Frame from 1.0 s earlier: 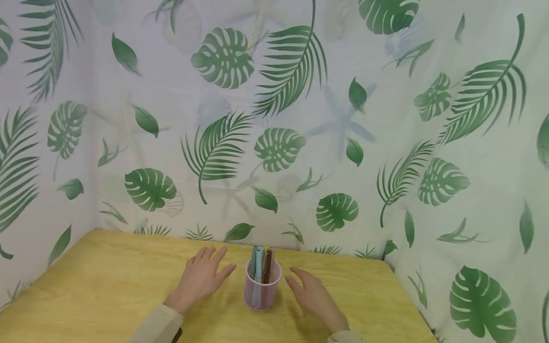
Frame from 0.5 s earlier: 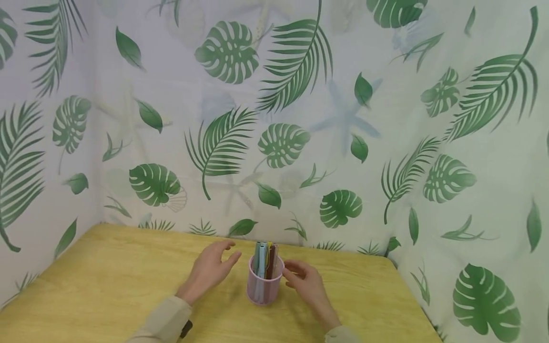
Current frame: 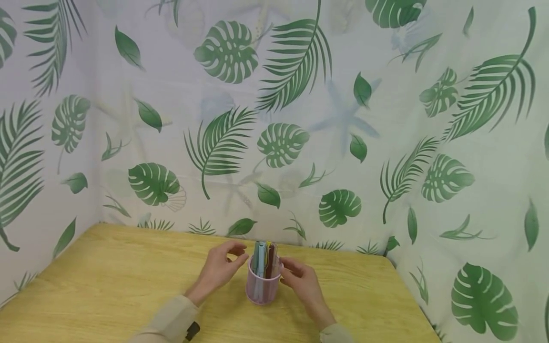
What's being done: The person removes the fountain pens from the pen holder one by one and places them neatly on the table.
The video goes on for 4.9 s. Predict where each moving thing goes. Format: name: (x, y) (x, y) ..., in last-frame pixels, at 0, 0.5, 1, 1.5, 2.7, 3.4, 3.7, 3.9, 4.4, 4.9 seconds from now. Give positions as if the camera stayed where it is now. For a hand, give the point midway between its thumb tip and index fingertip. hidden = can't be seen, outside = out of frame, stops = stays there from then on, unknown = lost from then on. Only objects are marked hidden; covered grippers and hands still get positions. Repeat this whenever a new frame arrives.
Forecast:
light blue fountain pen: (261, 268) (261, 268) (261, 269) (260, 269) (260, 270) (256, 262) (255, 257) (255, 257) (252, 253) (248, 247)
left hand: (258, 245) (266, 243) (274, 244) (273, 244) (272, 243) (266, 231) (264, 228) (264, 227) (260, 223) (254, 218)

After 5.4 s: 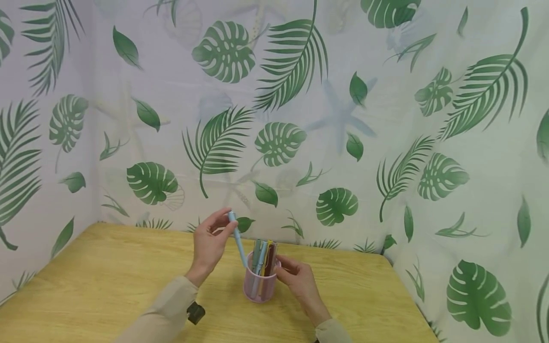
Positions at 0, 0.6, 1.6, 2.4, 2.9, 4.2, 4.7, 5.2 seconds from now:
light blue fountain pen: (239, 240) (233, 255) (223, 262) (218, 275) (217, 278) (215, 282) stops
left hand: (246, 212) (243, 225) (237, 230) (236, 243) (235, 248) stops

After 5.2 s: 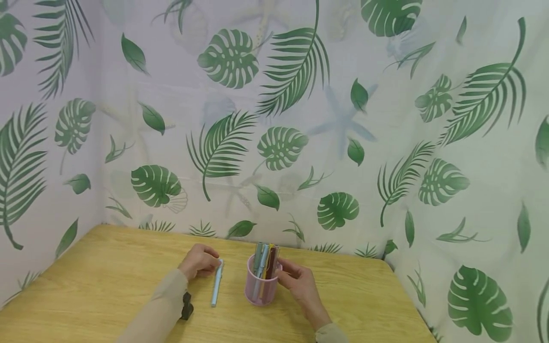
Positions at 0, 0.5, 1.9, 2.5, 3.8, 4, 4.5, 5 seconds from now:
gray-green fountain pen: (256, 264) (256, 264) (256, 264) (257, 265) (257, 264) (257, 262) (255, 259) (252, 253)
left hand: (233, 253) (239, 246) (266, 239) (271, 239) (271, 236) (270, 233) (268, 229) (266, 223)

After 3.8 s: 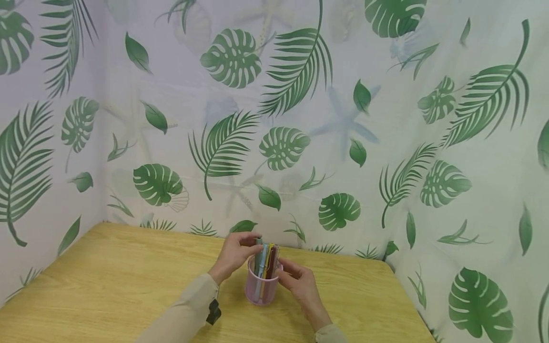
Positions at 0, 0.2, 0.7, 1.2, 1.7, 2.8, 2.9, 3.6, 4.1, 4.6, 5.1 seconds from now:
gray-green fountain pen: (257, 263) (258, 261) (255, 258) (253, 252) (249, 244) (236, 245) (234, 245) (222, 250) (217, 256) (211, 265) (209, 272)
left hand: (272, 235) (271, 233) (269, 228) (267, 223) (259, 214) (246, 214) (245, 214) (235, 219) (233, 223) (229, 233) (227, 240)

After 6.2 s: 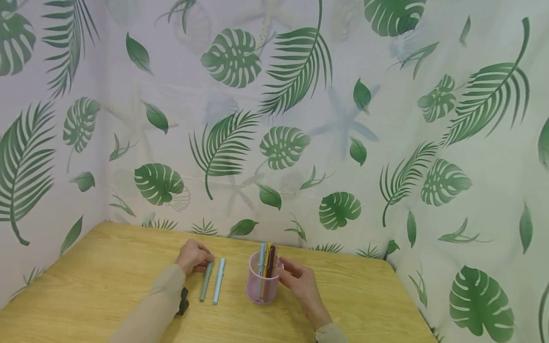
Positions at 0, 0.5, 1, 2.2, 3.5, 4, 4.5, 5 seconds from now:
gray-green fountain pen: (207, 280) (207, 280) (210, 280) (212, 268) stops
left hand: (227, 249) (227, 252) (227, 251) (233, 240) (258, 236) (272, 238) (280, 240) (281, 242)

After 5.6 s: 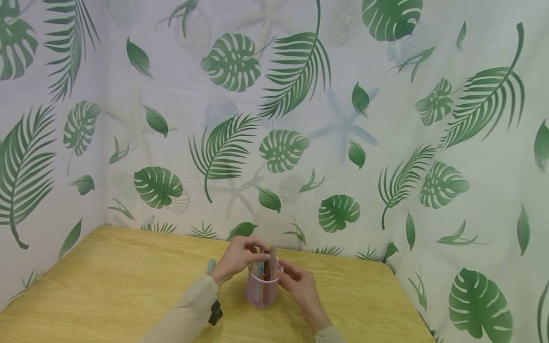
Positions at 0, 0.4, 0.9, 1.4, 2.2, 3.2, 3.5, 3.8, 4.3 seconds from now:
dark red fountain pen: (266, 270) (261, 271) (262, 271) (262, 271) (260, 263) (252, 251) (249, 245) (247, 246) (237, 248)
left hand: (277, 247) (274, 248) (272, 250) (274, 247) (269, 236) (262, 220) (258, 215) (255, 216) (249, 217)

